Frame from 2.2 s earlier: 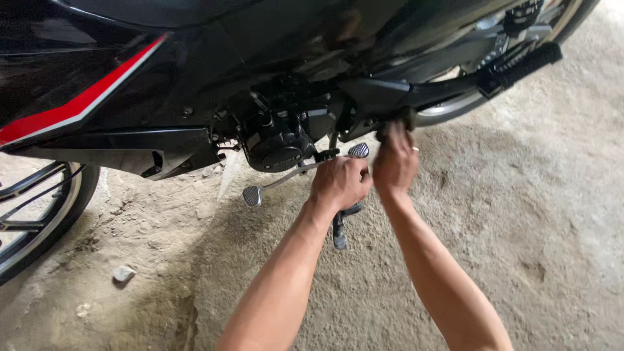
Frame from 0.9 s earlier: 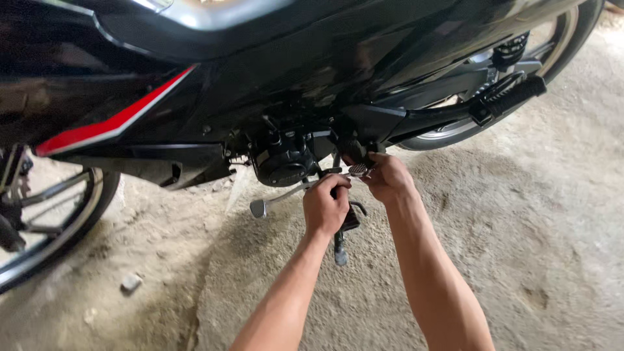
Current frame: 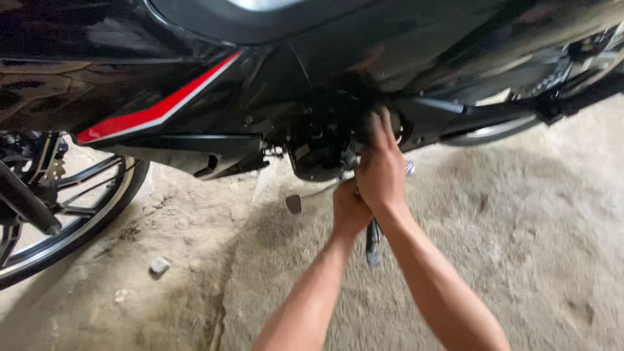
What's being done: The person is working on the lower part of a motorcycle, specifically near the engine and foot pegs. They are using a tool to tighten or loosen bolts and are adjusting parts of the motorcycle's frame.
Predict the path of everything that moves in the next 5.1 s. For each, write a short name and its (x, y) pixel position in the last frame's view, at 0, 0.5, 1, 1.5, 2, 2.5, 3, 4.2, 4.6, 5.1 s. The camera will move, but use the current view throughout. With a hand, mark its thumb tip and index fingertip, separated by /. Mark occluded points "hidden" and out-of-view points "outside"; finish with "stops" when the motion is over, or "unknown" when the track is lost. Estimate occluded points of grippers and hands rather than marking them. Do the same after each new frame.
dark sponge: (380, 122) (368, 113) (367, 109) (371, 126) (385, 149) (379, 139) hidden (459, 146) (431, 151) (360, 173)
left hand: (375, 185)/(372, 183) (380, 187)/(371, 187) (381, 189)/(377, 193) (376, 194)/(378, 198) (332, 191)/(337, 192) (298, 196)/(299, 209) (307, 192)/(312, 208) (302, 197)/(312, 208) (304, 194)/(315, 205) (302, 190)/(312, 204)
right hand: (374, 146)/(379, 108) (351, 138)/(351, 104) (364, 139)/(363, 105) (358, 163)/(357, 112) (365, 165)/(384, 146) (366, 164)/(368, 156) (378, 172)/(370, 166) (468, 140)/(462, 135) (434, 157)/(439, 150) (370, 177)/(371, 169)

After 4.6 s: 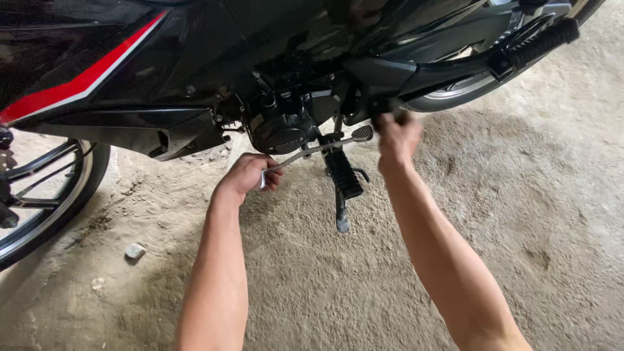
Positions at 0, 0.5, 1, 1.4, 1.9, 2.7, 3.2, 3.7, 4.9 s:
dark sponge: (392, 109) (321, 136) (328, 133) (295, 148) (298, 149) (248, 176) (278, 169) (271, 171) (274, 166)
left hand: (267, 162)/(279, 171) (265, 158)/(276, 171) (262, 160)/(275, 168) (262, 161)/(273, 167) (266, 168)/(268, 166) (242, 185)/(230, 172) (278, 177)/(271, 160) (270, 177)/(261, 160) (263, 179)/(258, 167)
right hand: (394, 114)/(400, 107) (332, 139)/(332, 130) (344, 128)/(333, 120) (305, 152)/(303, 150) (311, 149)/(303, 142) (313, 138)/(303, 133) (314, 150)/(304, 141) (283, 167)/(274, 155) (309, 145)/(303, 138)

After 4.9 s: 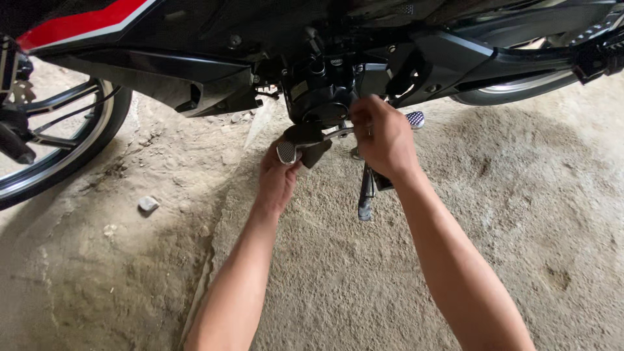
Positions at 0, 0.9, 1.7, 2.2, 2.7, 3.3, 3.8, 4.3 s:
dark sponge: (308, 142) (333, 137) (331, 132) (345, 153) (362, 121) (432, 89) (406, 134) (470, 128)
left hand: (294, 154)/(292, 140) (336, 134)/(336, 129) (347, 132)/(340, 125) (349, 158)/(345, 155) (364, 139)/(360, 129) (382, 104)/(377, 88) (372, 137)/(369, 135) (362, 145)/(362, 140)
right hand: (355, 125)/(349, 116) (360, 131)/(369, 132) (378, 115)/(386, 123) (411, 105)/(406, 103) (434, 87)/(430, 82) (418, 110)/(428, 82) (392, 140)/(400, 129) (462, 122)/(473, 120)

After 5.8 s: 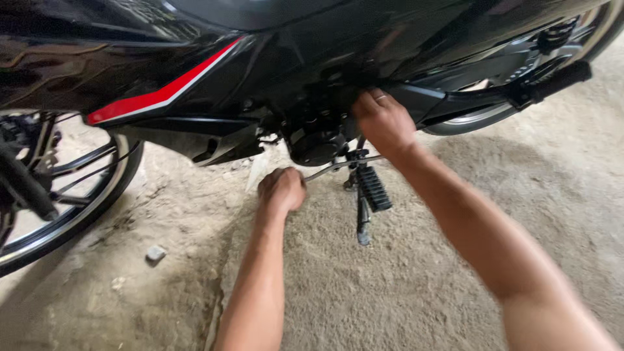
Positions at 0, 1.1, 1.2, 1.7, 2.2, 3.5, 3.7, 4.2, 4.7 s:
dark sponge: (361, 99) (312, 109) (327, 117) (347, 105) (321, 116) (264, 128) (265, 161) (280, 157) (300, 106)
left hand: (298, 184)/(297, 185) (298, 182)/(295, 187) (299, 184)/(296, 186) (294, 181)/(296, 185) (304, 184)/(300, 192) (298, 186)/(291, 194) (288, 183)/(282, 175) (280, 150)/(277, 150) (310, 109)/(305, 106)
right hand: (357, 121)/(349, 111) (327, 127)/(317, 107) (334, 124)/(329, 115) (339, 118)/(347, 96) (329, 143)/(329, 116) (263, 154)/(264, 150) (279, 153)/(279, 145) (329, 131)/(328, 124) (348, 139)/(354, 135)

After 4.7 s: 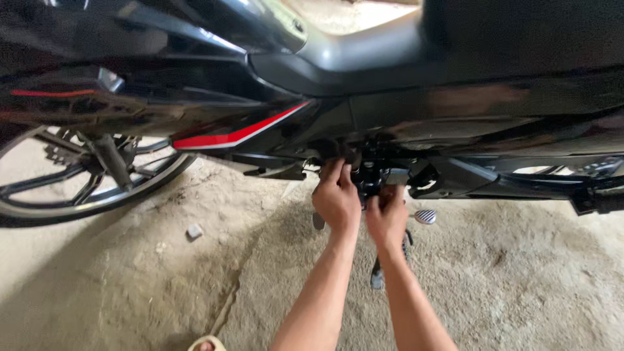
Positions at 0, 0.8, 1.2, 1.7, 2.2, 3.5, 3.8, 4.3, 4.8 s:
dark sponge: (337, 159) (319, 191) (313, 177) (308, 177) (322, 163) (326, 168) (331, 170) (335, 170) (330, 175)
left hand: (345, 165)/(342, 160) (313, 194)/(311, 191) (325, 195)/(309, 172) (314, 192)/(303, 182) (326, 171)/(314, 153) (328, 176)/(329, 176) (348, 190)/(345, 175) (349, 182)/(346, 186) (337, 190)/(334, 189)
right hand: (376, 194)/(382, 190) (377, 194)/(383, 191) (376, 195)/(382, 192) (378, 195)/(381, 192) (375, 198)/(378, 196) (369, 200)/(376, 193) (370, 200)/(374, 194) (368, 204)/(374, 197) (373, 208)/(377, 203)

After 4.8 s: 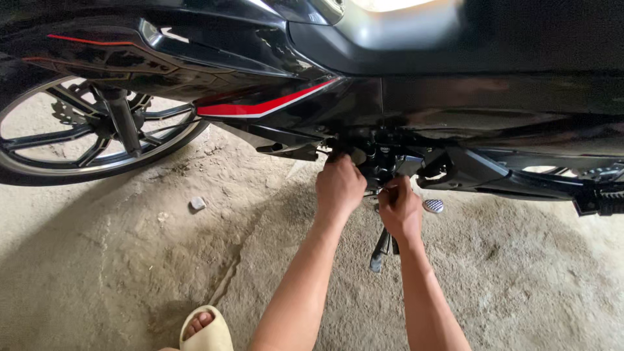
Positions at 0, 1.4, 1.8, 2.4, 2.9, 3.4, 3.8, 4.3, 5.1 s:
dark sponge: (348, 154) (352, 196) (356, 197) hidden hidden hidden hidden (361, 198) (356, 216)
left hand: (354, 169)/(350, 169) (350, 201)/(357, 193) (352, 203)/(359, 195) (368, 191)/(367, 185) (358, 187)/(361, 181) (366, 187)/(373, 181) (368, 195)/(369, 191) (359, 202)/(365, 198) (345, 218)/(349, 214)
right hand: (387, 191)/(391, 186) (393, 185)/(398, 182) (395, 186)/(398, 183) (397, 184)/(403, 182) (398, 186)/(401, 183) (393, 185)/(397, 181) (391, 185)/(395, 181) (388, 180)/(395, 178) (425, 235)/(422, 234)

